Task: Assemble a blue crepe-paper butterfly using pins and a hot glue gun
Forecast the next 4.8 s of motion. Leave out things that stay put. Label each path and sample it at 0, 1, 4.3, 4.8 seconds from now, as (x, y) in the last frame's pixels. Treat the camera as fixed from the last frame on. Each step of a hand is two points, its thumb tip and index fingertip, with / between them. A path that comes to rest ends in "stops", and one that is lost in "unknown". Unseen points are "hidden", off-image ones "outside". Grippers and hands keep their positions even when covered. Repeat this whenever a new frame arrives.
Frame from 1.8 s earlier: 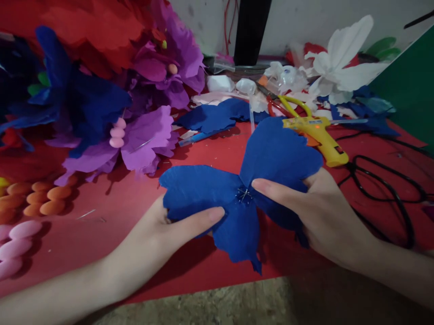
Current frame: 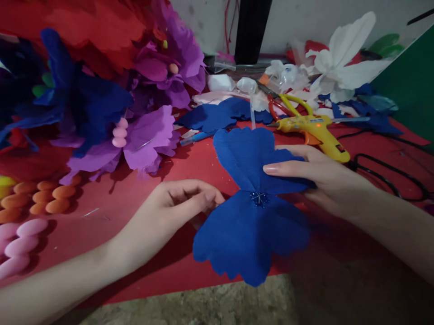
blue crepe-paper butterfly: (258, 198) (256, 205) (241, 215) (236, 218)
left hand: (221, 200)/(225, 212) (206, 177)/(189, 206) (204, 153)/(229, 158) (200, 156)/(213, 167)
right hand: (252, 174)/(252, 152) (253, 181)/(254, 171) unknown

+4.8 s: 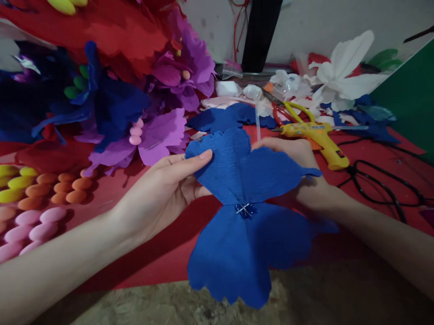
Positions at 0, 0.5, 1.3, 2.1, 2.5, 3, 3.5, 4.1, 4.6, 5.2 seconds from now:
blue crepe-paper butterfly: (244, 209) (235, 182) (261, 197) (267, 207) (256, 217) (255, 220) (253, 222) (254, 223) (256, 222) (258, 236)
left hand: (212, 155)/(226, 163) (192, 145)/(197, 145) (235, 203)/(238, 202) (220, 162)/(222, 175) (240, 226)/(239, 231) (240, 225)/(241, 237) (242, 220)/(244, 236) (241, 221)/(241, 229) (223, 180)/(234, 175) (217, 182)/(227, 190)

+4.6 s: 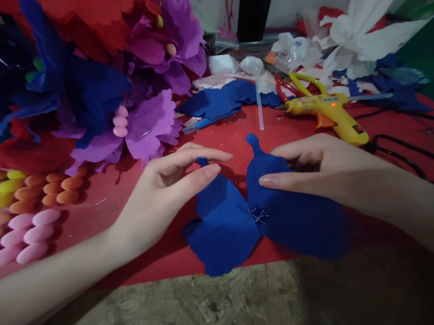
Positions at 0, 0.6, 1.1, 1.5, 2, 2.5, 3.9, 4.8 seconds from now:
blue crepe-paper butterfly: (259, 215) (263, 231) stops
left hand: (219, 169)/(231, 162) (212, 172)/(224, 180) (218, 180)/(223, 180) (221, 171)/(225, 165) (214, 166)/(223, 166) (201, 158)/(215, 186) (222, 175)/(219, 155) (204, 153)/(204, 166)
right hand: (250, 197)/(270, 197) (249, 208)/(262, 209) (251, 207)/(260, 210) (251, 206)/(261, 209) (250, 205)/(263, 210) (249, 207)/(255, 209) (248, 206)/(268, 210) (253, 205)/(269, 210)

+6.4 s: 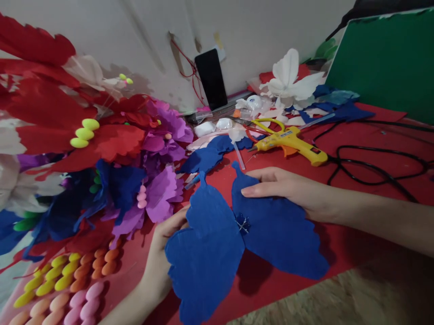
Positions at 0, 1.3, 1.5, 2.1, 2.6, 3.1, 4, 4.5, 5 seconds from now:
blue crepe-paper butterfly: (242, 226) (242, 250) (240, 249) (229, 231) (233, 232) (233, 229) (231, 226) (230, 226) (228, 220)
right hand: (234, 204)/(234, 197) (231, 229)/(234, 231) (231, 228)/(235, 231) (235, 229)/(241, 225) (237, 233)/(241, 224) (236, 232)/(240, 222) (235, 227)/(241, 220) (233, 228)/(239, 222) (232, 221)/(239, 215)

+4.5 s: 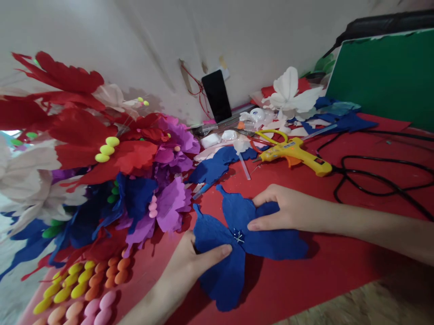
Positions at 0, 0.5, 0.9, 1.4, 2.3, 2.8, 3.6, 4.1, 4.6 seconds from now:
blue crepe-paper butterfly: (238, 237) (236, 230) (236, 232) (237, 234) (236, 237) (237, 216) (238, 222) (237, 227) (240, 228)
left hand: (242, 249)/(229, 259) (240, 244)/(233, 249) (237, 250)/(228, 261) (233, 250)/(228, 255) (240, 258)/(230, 256) (229, 245)/(219, 258) (168, 207)/(171, 229) unknown
right hand: (241, 239)/(246, 233) (240, 232)/(246, 226) (239, 225)/(243, 223) (241, 235)/(243, 229) (242, 240)/(243, 232) (246, 219)/(246, 213) (243, 231)/(245, 218) (244, 232)/(244, 223) (246, 233)/(243, 222)

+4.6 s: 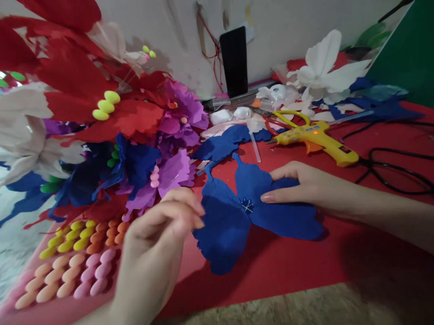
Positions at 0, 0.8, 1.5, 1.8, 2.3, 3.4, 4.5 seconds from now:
blue crepe-paper butterfly: (248, 206) (248, 222) (239, 194) (260, 214) (249, 205) (248, 214) (247, 204)
left hand: (170, 203)/(176, 210) (241, 225)/(236, 236) (223, 201)/(220, 217) (238, 215)/(242, 219) (229, 209)/(236, 212) (239, 214)/(243, 226) (228, 204)/(233, 218)
right hand: (256, 211)/(251, 201) (257, 221)/(255, 223) unknown

